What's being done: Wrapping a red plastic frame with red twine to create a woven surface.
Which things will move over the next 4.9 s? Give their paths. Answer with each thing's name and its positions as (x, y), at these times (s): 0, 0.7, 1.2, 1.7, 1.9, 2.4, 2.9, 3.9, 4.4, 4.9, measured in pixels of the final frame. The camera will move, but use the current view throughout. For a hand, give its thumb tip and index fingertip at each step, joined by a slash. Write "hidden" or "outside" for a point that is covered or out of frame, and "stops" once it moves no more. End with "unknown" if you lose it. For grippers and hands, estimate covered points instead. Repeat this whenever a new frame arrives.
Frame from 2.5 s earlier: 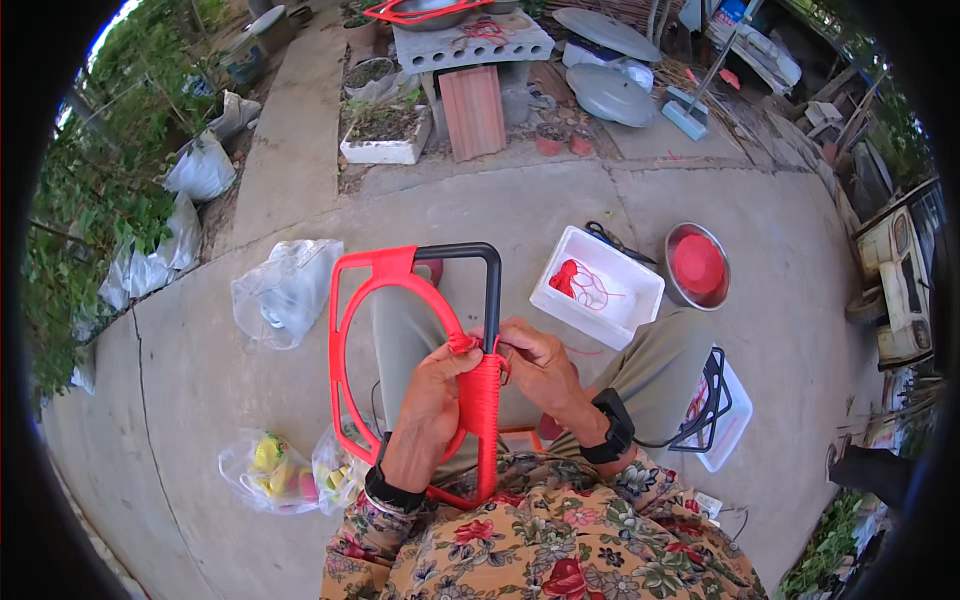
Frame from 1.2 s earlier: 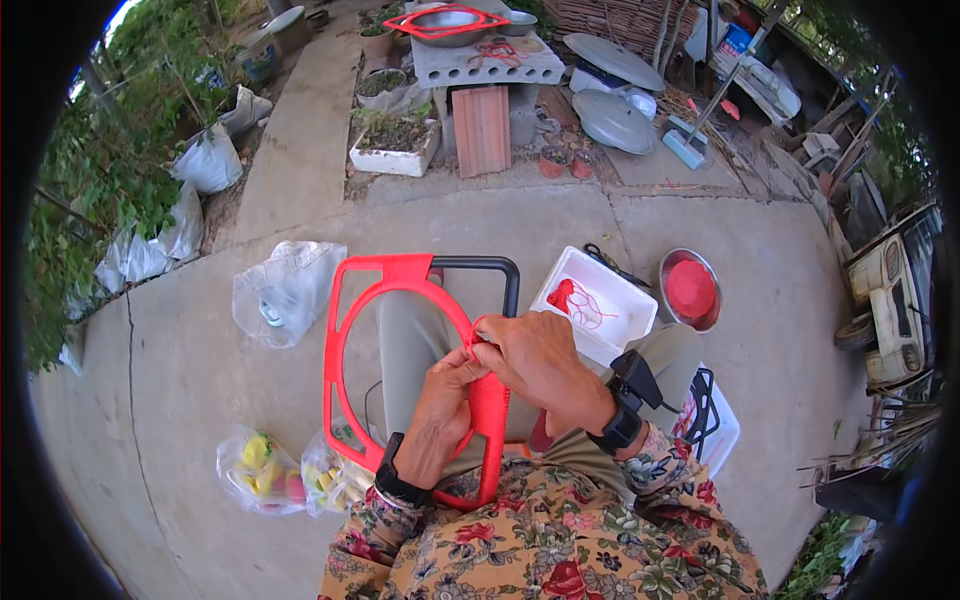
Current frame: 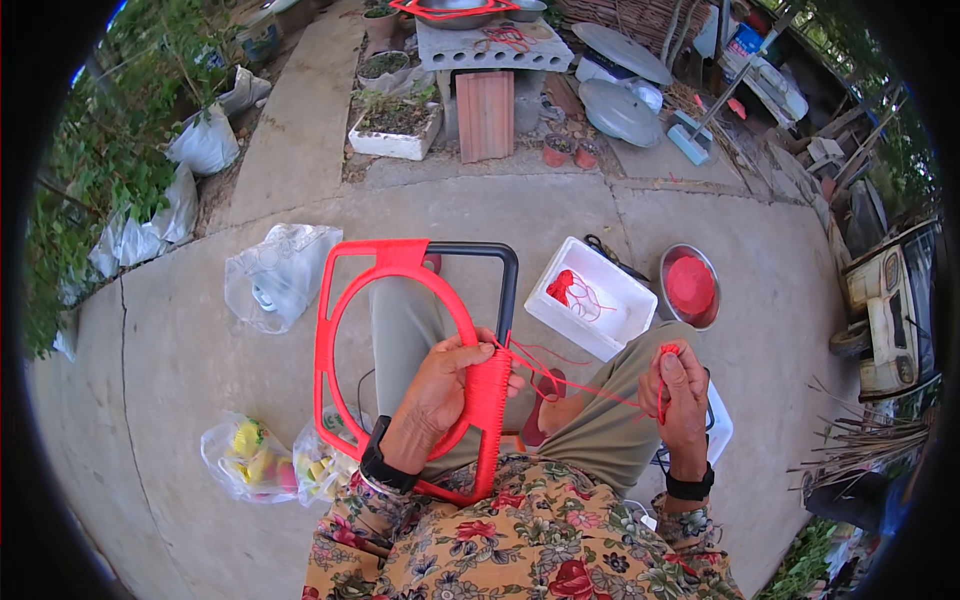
black frame wrapped in red twine: (411, 363) (412, 361) (408, 359) (408, 357) (405, 358) (406, 355) (402, 356) (414, 398) (425, 416) (417, 432)
small bundle of red twine: (667, 367) (601, 361) (590, 389) (670, 375) (654, 370) (533, 361) (554, 369) (503, 350) (506, 397) (474, 408)
left hand: (490, 346)/(492, 335) (481, 348)/(488, 336) (476, 347)/(482, 335) (479, 343)/(484, 331) (476, 341)/(482, 334) (476, 340)/(482, 339) (467, 343)/(474, 337) (399, 368)/(426, 364) (414, 385)/(445, 381) (407, 400)/(437, 392)
right hand: (670, 356)/(656, 366) (591, 361)/(591, 351) (573, 378)/(584, 397) (664, 357)/(670, 383) (645, 356)/(644, 375) (520, 356)/(508, 366) (536, 354)/(542, 375) (477, 367)/(467, 354) (479, 410)/(470, 394) (463, 427)/(446, 412)

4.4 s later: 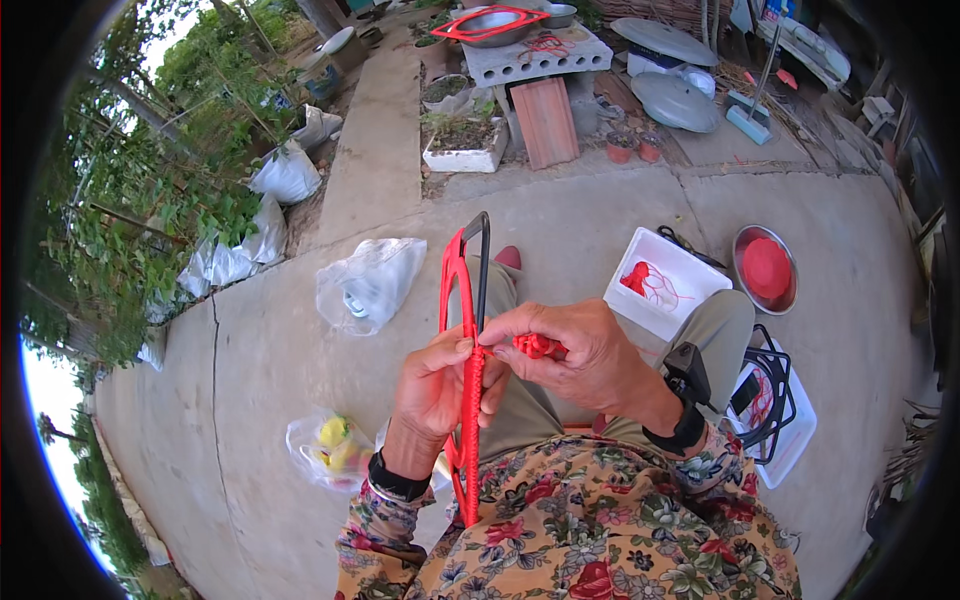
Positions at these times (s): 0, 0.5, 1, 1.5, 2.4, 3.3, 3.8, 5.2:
black frame wrapped in red twine: (466, 367) (460, 384) (417, 394) (388, 387) (441, 373) (423, 336) (426, 325) (451, 283)
small bundle of red twine: (537, 346) (511, 360) (453, 340) (420, 342) (598, 427) (659, 418) stops
left hand: (456, 337)/(487, 337) (450, 352)/(480, 349) (398, 354)/(428, 400) (369, 358)/(398, 396) (427, 368)/(457, 365) (408, 329)/(437, 332) (416, 331)/(436, 331) (440, 302)/(457, 304)
right hand: (508, 355)/(494, 334) (496, 375)/(478, 356) (424, 360)/(414, 346) (391, 364)/(378, 351) (609, 433)/(612, 409) (694, 364)/(678, 361) (661, 335)/(661, 316) (700, 420)/(701, 417)

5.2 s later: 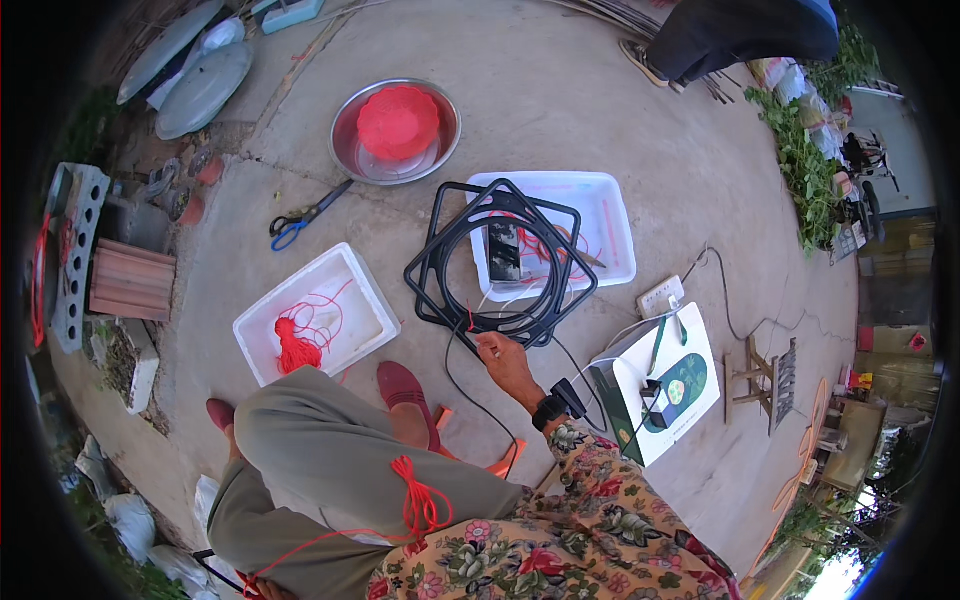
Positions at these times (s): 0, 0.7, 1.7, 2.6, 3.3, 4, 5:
black frame wrapped in red twine: (233, 577) hidden outside outside (277, 592) (272, 591) (243, 574)
right hand: (482, 346)/(481, 337) (491, 349)/(490, 343) (383, 390)/(385, 393) (428, 343)/(422, 349) (357, 355)/(366, 369) (345, 366)/(344, 374) (340, 368)/(342, 371)

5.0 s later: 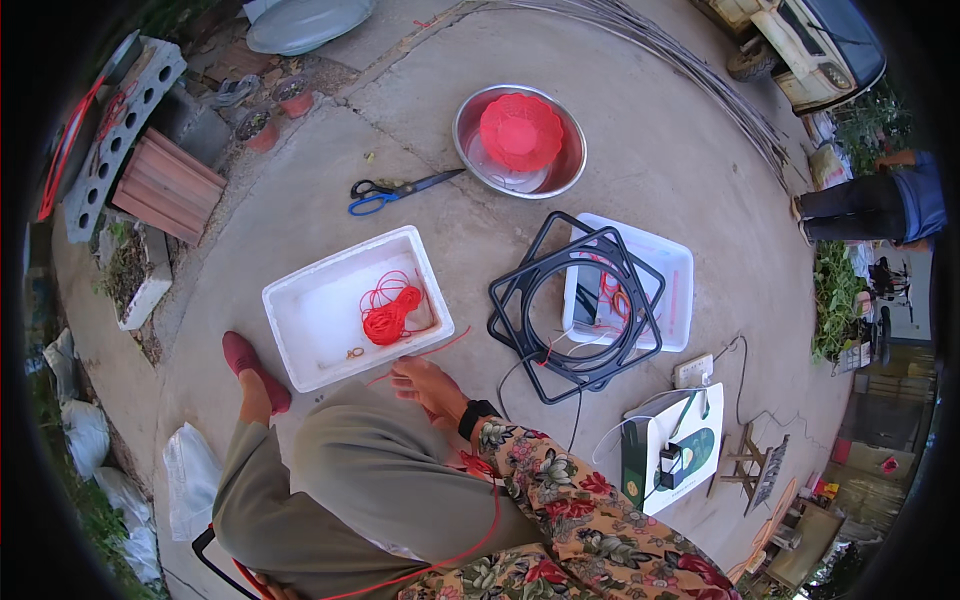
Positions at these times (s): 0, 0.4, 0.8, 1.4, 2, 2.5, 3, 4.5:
black frame wrapped in red twine: (233, 570) (219, 563) (219, 570) hidden hidden (224, 574) (221, 582) outside
stack of black plastic frames: (576, 307) (576, 307) (579, 308) (566, 312) (540, 308) (567, 324) (597, 301) (542, 297)
left hand: outside/(259, 582) outside/(248, 576) (243, 595)/(243, 567) (230, 588)/(234, 563) (232, 593)/(235, 567) outside/(248, 575) (227, 596)/(231, 576) outside
right hand: (386, 366)/(383, 368) (583, 362)/(593, 366) (598, 359)/(597, 361) (548, 349)/(540, 344) (516, 356)/(509, 354) (564, 361)/(553, 357) (609, 337)/(600, 330) (381, 335)/(390, 343)

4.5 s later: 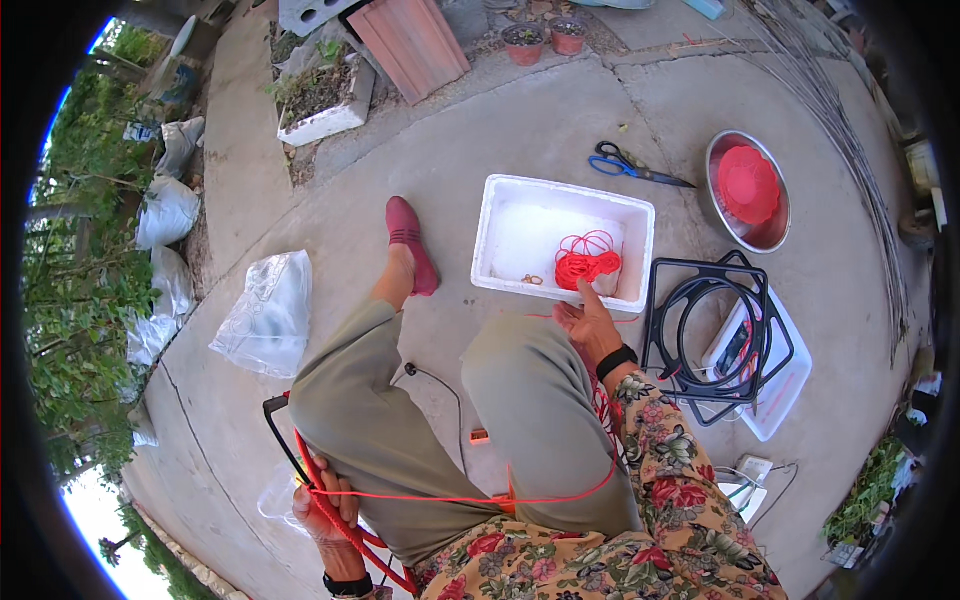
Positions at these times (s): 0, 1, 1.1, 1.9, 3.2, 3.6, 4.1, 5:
black frame wrapped in red twine: (321, 492) (311, 465) (311, 462) (343, 499) outside outside outside outside
white foam box: (564, 242) (591, 254) (581, 255) (502, 311) stops
left hand: (300, 486)/(322, 464) (305, 484)/(327, 457) (306, 483)/(327, 457) (337, 489)/(353, 462) outside/(355, 580) outside/(381, 592) outside/(393, 592) outside/(361, 584)
right hand: (579, 284)/(574, 295) (608, 304)/(602, 309) (600, 304)/(594, 309) (669, 325)/(660, 311) outside outside outside outside/(413, 598)

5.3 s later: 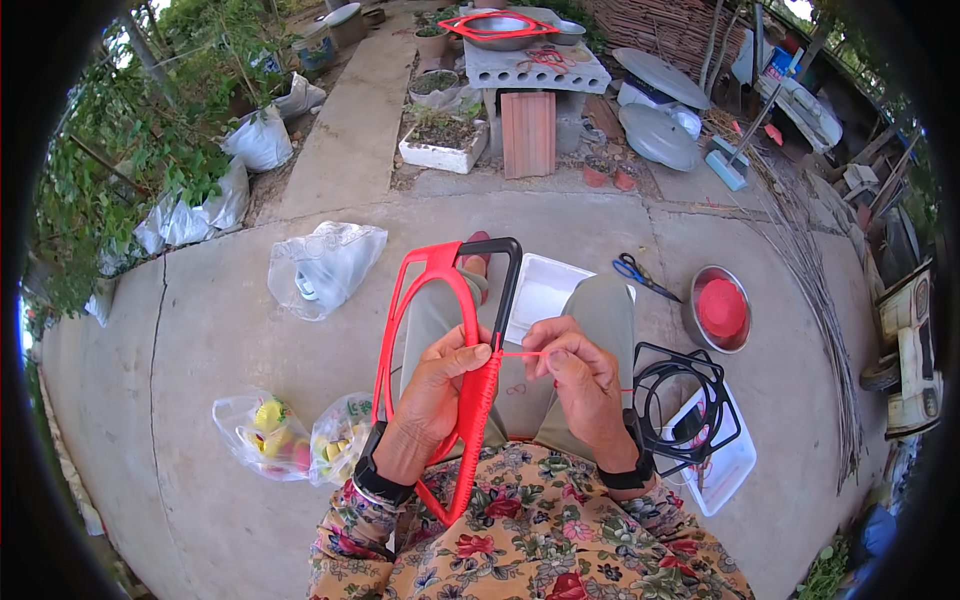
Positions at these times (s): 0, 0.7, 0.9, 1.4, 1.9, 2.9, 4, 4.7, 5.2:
black frame wrapped in red twine: (447, 367) (454, 360) (454, 360) (449, 367) (447, 359) (452, 341) (460, 334) (472, 338) (449, 358)
left hand: (485, 343)/(487, 338) (509, 354)/(516, 360) (509, 358)/(510, 364) (507, 361)/(515, 366) (507, 363)/(505, 366) (495, 374)/(495, 363) (502, 368)/(500, 365) (483, 338)/(492, 348) (449, 331)/(459, 337)
right hand: (548, 359)/(530, 368) (601, 341)/(598, 371) (598, 341)/(598, 369) (596, 355)/(599, 381) (584, 368)/(578, 381) (526, 383)/(529, 376) (519, 380)/(528, 375) (652, 404)/(655, 387) (656, 419)/(637, 431)

